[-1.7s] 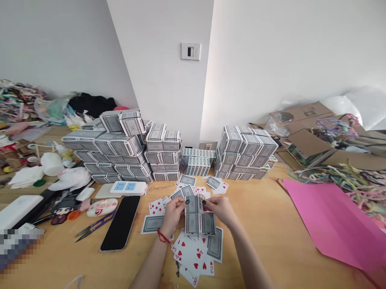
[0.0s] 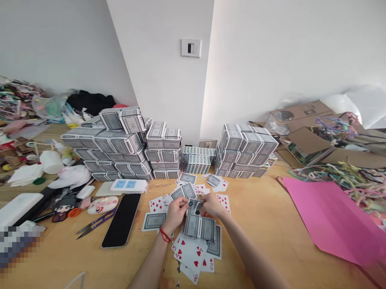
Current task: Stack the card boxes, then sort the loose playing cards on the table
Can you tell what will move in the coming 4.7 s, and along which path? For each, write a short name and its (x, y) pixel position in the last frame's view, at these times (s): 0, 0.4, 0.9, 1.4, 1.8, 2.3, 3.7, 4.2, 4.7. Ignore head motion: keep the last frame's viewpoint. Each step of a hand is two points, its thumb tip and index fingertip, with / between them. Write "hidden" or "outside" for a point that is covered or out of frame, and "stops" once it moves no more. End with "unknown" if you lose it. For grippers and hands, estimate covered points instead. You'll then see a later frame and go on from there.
L-shaped folded playing-card box: (197, 222) (198, 221) (199, 220) (198, 212) (196, 206) (195, 206) (192, 196) (195, 200) (191, 200)
red diamonds playing card: (224, 202) (224, 202) (224, 202) (224, 202) (224, 202) (225, 209) (207, 207) stops
left hand: (190, 204)/(188, 206) (191, 204)/(189, 204) (190, 204)/(188, 205) (188, 202)/(186, 202) (185, 201)/(180, 189) (185, 201)/(184, 193) (185, 203)/(184, 196) (187, 202)/(191, 199) (190, 205)/(191, 194)
right hand: (201, 213)/(203, 210) (201, 207)/(203, 210) (198, 202)/(203, 209) (200, 205)/(200, 209) (220, 203)/(220, 191) (223, 219)/(221, 197) (207, 213)/(202, 212) (208, 213)/(206, 216) (206, 212)/(205, 216)

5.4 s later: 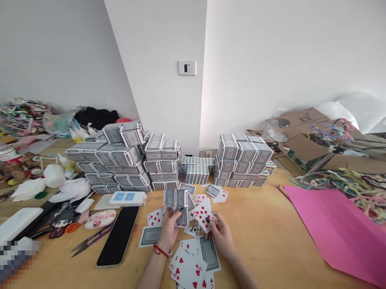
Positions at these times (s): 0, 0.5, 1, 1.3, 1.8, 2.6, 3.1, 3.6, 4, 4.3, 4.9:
L-shaped folded playing-card box: (178, 206) (182, 204) (182, 204) (182, 203) (182, 203) (182, 203) (182, 204) (182, 203) (183, 205) (185, 205) (186, 206)
red diamonds playing card: (204, 216) (204, 216) (203, 216) (203, 217) (203, 218) (201, 220) (201, 220) (201, 223) (199, 227) stops
left hand: (180, 211)/(177, 200) (184, 212)/(180, 200) (184, 211)/(179, 199) (184, 211)/(180, 199) (184, 211)/(180, 200) (183, 211)/(179, 198) (184, 210)/(179, 198) (184, 211)/(179, 199) (185, 212)/(181, 200) (186, 213)/(182, 200) (187, 214)/(185, 202)
right hand: (210, 219)/(208, 218) (208, 219)/(207, 219) (209, 219)/(207, 219) (208, 219)/(207, 219) (208, 220)/(205, 219) (205, 222)/(205, 230) (205, 223)/(207, 229) (204, 225)/(205, 232) (203, 229)/(205, 235) (203, 230)/(206, 236) (205, 234)/(207, 238)

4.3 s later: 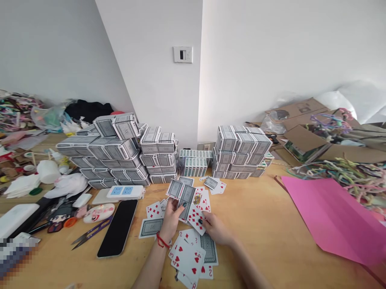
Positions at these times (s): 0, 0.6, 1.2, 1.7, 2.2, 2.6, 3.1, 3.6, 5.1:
L-shaped folded playing-card box: (183, 197) (185, 199) (188, 200) (190, 201) (194, 201) (189, 199) (189, 199) (190, 200) (186, 199)
red diamonds playing card: (197, 219) (198, 221) (198, 223) (199, 224) (200, 225) (202, 214) (202, 212) (202, 213) (200, 208)
left hand: (184, 205)/(181, 193) (185, 206)/(183, 194) (188, 207)/(187, 197) (189, 209)/(189, 198) (193, 211)/(192, 200) (191, 206)/(192, 201) (189, 207)/(191, 201) stops
right hand: (201, 221)/(204, 226) (203, 224)/(205, 228) (201, 224)/(200, 229) (200, 223)/(197, 226) (201, 223)/(201, 229) (204, 210)/(206, 217) (206, 210)/(207, 219) (204, 211)/(205, 223) (206, 206)/(203, 217)

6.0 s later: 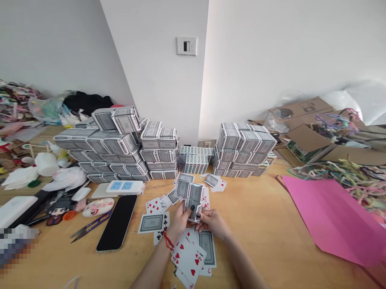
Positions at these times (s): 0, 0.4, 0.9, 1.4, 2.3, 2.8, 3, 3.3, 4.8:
L-shaped folded playing-card box: (192, 198) (190, 198) (189, 198) (188, 199) (188, 197) (189, 196) (191, 197) (199, 207) (203, 204)
left hand: (193, 206)/(194, 201) (199, 210)/(194, 203) (201, 211)/(195, 209) (198, 211)/(193, 208) (191, 205)/(192, 202) (192, 204)/(191, 199) (191, 204)/(190, 196) (188, 208)/(191, 197) (191, 205)/(192, 205)
right hand: (198, 214)/(196, 223) (196, 211)/(198, 222) (195, 215)/(197, 227) (195, 217)/(199, 231) (195, 213)/(197, 211) (200, 212)/(196, 208) (205, 210)/(205, 197) (206, 207)/(205, 197) (209, 203)/(206, 201)

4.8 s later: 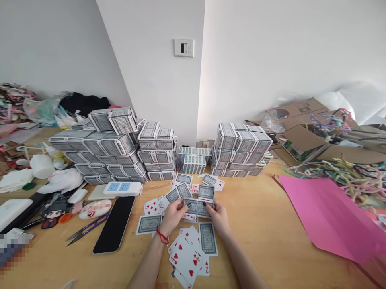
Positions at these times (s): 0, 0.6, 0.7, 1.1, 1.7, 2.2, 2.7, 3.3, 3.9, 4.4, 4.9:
L-shaped folded playing-card box: (201, 204) (199, 215) (200, 219) (198, 215) (200, 215) (202, 211) (200, 219) (199, 225) stops
left hand: (189, 205)/(190, 205) (175, 200)/(187, 199) (179, 202)/(186, 192) (187, 205)/(189, 196) (188, 206)/(188, 194) (192, 211)/(195, 201) (195, 210)/(199, 207) (195, 210)/(197, 211) (197, 214)/(194, 214) (196, 213)/(193, 213) (195, 207)/(195, 206)
right hand: (207, 204)/(203, 201) (206, 210)/(207, 202) (206, 209)/(205, 204) (203, 209)/(202, 202) (203, 208)/(201, 203) (208, 205)/(211, 193) (206, 210)/(204, 205) (202, 214)/(200, 203) (202, 213)/(201, 204) (201, 214)/(200, 203) (203, 210)/(200, 204)

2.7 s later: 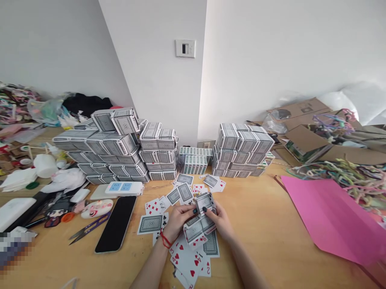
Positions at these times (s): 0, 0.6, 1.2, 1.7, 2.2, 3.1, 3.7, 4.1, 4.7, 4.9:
left hand: (196, 211)/(200, 207) (196, 210)/(198, 211) (198, 214)/(196, 214) (198, 213)/(194, 213) (196, 207)/(196, 206) (194, 210)/(197, 206) (196, 216)/(200, 212) (197, 214)/(199, 209) (192, 209)/(195, 211) (193, 209)/(195, 211)
right hand: (207, 210)/(205, 205) (203, 215)/(201, 203) (204, 213)/(203, 204) (203, 215)/(202, 203) (205, 210)/(201, 204) (210, 205)/(209, 200) (209, 207)/(208, 202) (209, 205)/(209, 201) (212, 205)/(212, 200) (211, 205)/(212, 200)

